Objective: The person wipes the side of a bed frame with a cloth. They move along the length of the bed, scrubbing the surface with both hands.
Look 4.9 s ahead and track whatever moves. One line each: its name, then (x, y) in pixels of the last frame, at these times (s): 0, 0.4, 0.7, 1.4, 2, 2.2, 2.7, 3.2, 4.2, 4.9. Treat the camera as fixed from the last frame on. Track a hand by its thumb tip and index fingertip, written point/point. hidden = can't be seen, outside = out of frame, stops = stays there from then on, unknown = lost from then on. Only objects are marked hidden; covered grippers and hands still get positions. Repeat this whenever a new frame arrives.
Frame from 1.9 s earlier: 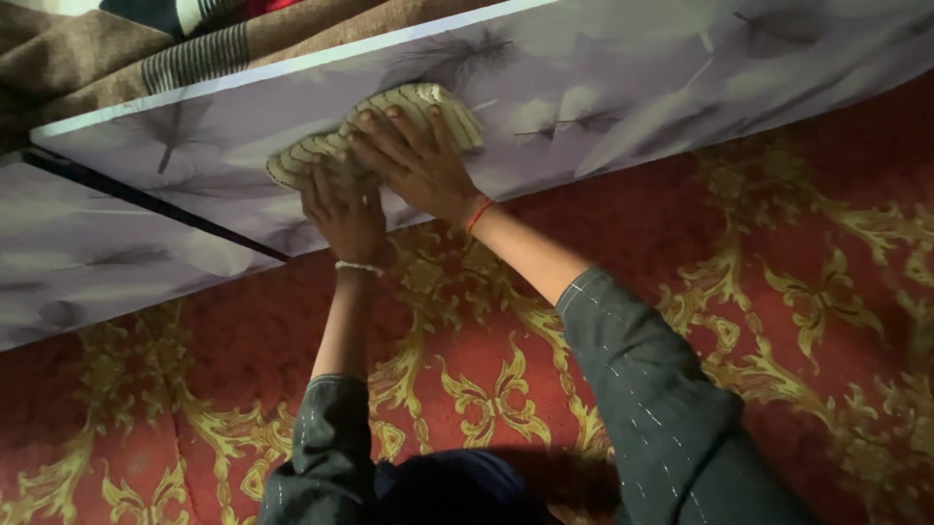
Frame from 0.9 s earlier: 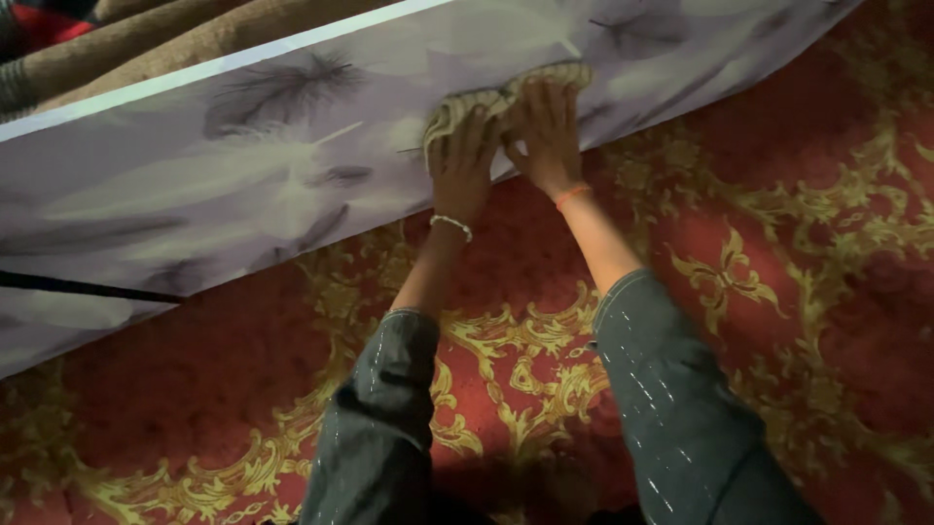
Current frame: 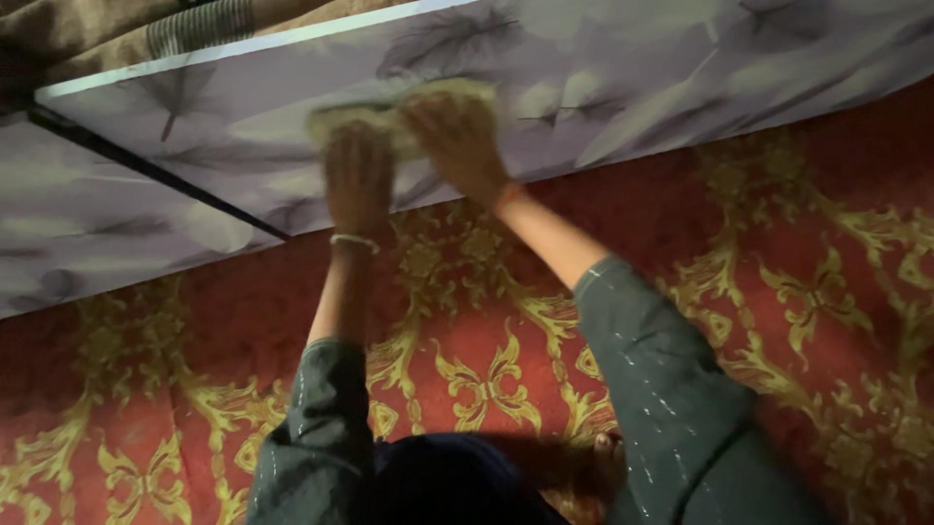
cream striped cloth: (401, 117) (371, 152) (470, 156) (590, 142) (413, 170) (366, 165) (435, 125) (646, 52) (350, 79) (590, 18)
left hand: (382, 162)/(381, 129) (382, 203)/(373, 179) (471, 199)/(463, 170) (556, 192)/(567, 157) (401, 218)/(394, 186) (362, 203)/(336, 175) (453, 160)/(435, 126) (631, 94)/(658, 42) (354, 107)/(319, 78) (585, 64)/(599, 5)
right hand: (430, 137)/(407, 108) (388, 180)/(354, 155) (491, 176)/(463, 153) (593, 174)/(592, 149) (433, 201)/(403, 172) (384, 191)/(346, 165) (460, 135)/(433, 113) (658, 69)/(673, 24) (360, 115)/(343, 69) (602, 37)/outside

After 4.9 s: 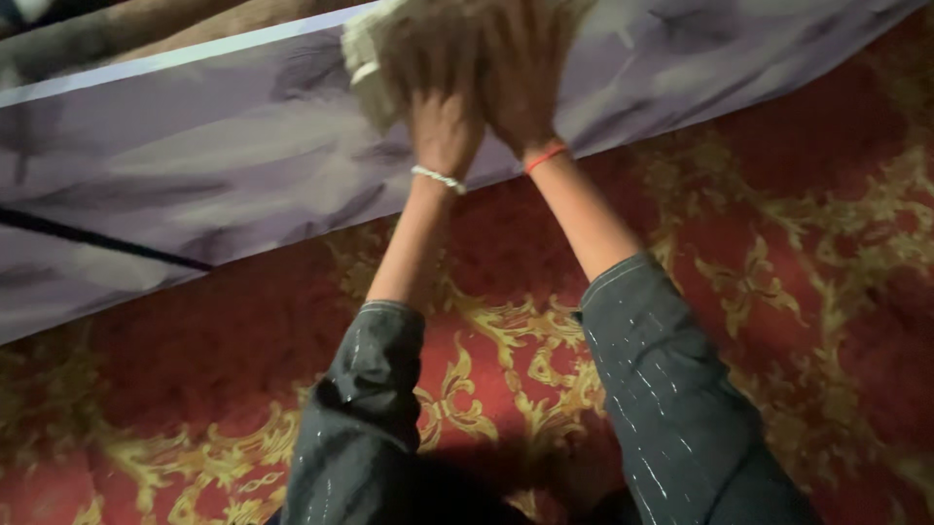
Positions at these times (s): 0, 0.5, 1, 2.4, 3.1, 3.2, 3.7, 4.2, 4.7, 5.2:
cream striped cloth: (464, 41) (505, 30) (319, 60) (436, 54) (449, 82) (422, 85) (178, 167) (262, 154) (461, 113) (435, 121)
left hand: (467, 85)/(469, 29) (489, 57)/(492, 7) (297, 97)/(277, 56) (436, 103)/(435, 52) (428, 120)/(438, 82) (407, 126)/(410, 90) (175, 192)/(148, 162) (274, 186)/(255, 161) (451, 152)/(463, 117) (416, 168)/(430, 128)
right hand: (480, 59)/(483, 12) (512, 45)/outside (314, 79)/(315, 23) (446, 72)/(449, 32) (449, 105)/(468, 63) (425, 112)/(442, 69) (205, 191)/(173, 158) (284, 179)/(258, 149) (461, 144)/(478, 106) (434, 158)/(451, 120)

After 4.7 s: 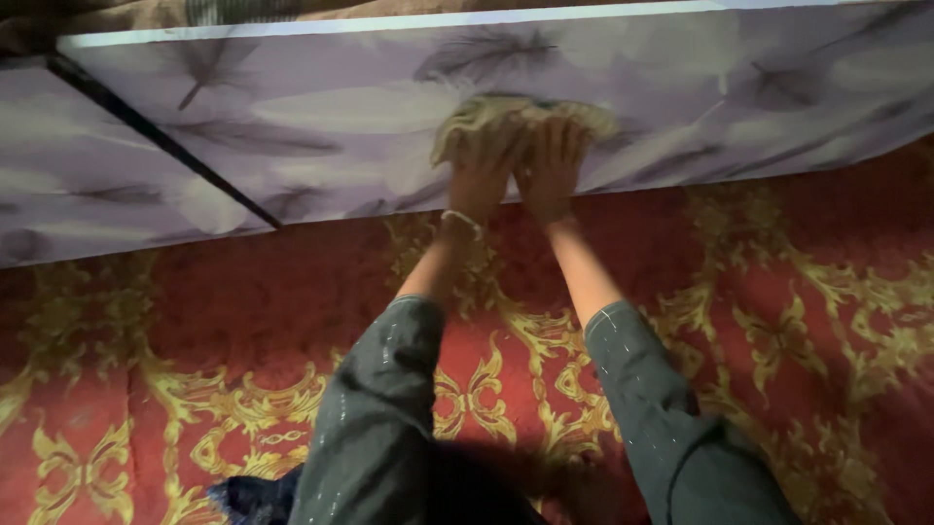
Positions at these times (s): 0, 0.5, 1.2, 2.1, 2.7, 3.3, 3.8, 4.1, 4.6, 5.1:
cream striped cloth: (522, 127) (496, 129) (308, 170) (505, 171) (452, 42) outside outside outside outside outside
left hand: (504, 163)/(525, 130) (468, 171)/(490, 135) (286, 199)/(294, 169) (498, 206)/(503, 176) (429, 80)/(440, 40) (416, 30)/outside (591, 26)/outside (583, 30)/outside (366, 21)/outside outside
right hand: (516, 156)/(541, 123) (487, 165)/(512, 132) (331, 201)/(311, 168) (506, 210)/(515, 172) (472, 69)/(456, 21) (437, 25)/outside (612, 21)/outside (602, 19)/outside outside outside

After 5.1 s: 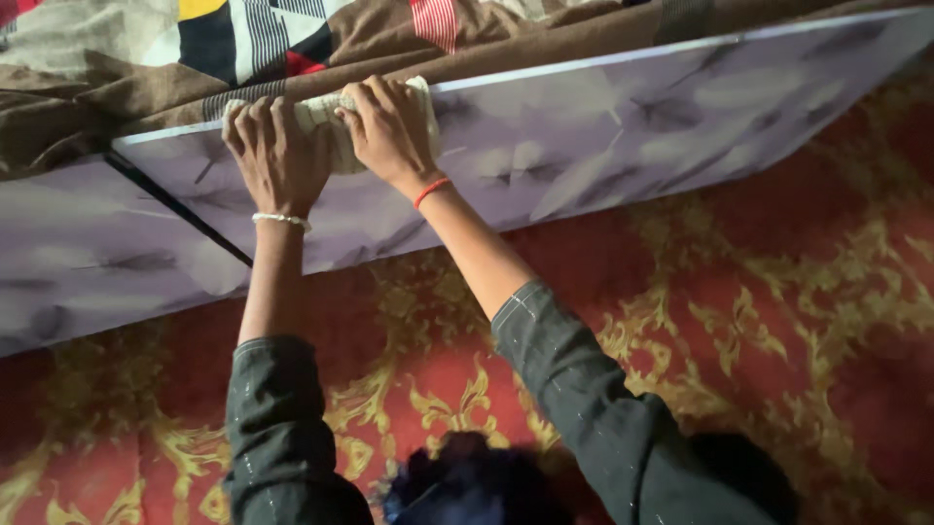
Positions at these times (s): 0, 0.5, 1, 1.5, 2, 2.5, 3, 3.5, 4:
cream striped cloth: (330, 125) (351, 119) (470, 104) (531, 107) (579, 104) (603, 93) (493, 141) (521, 134) (598, 100)
left hand: (322, 125)/(285, 103) (335, 128)/(305, 101) (441, 117)/(429, 86) (512, 120)/(500, 85) (571, 111)/(564, 81) (593, 114)/(589, 79) (484, 142)/(475, 116) (520, 135)/(501, 110) (585, 127)/(597, 88)
right hand: (338, 108)/(349, 99) (380, 113)/(373, 81) (509, 97)/(509, 68) (564, 93)/(561, 75) (599, 97)/(597, 73) (625, 91)/(625, 67) (493, 151)/(489, 115) (542, 146)/(536, 120) (609, 112)/(620, 73)

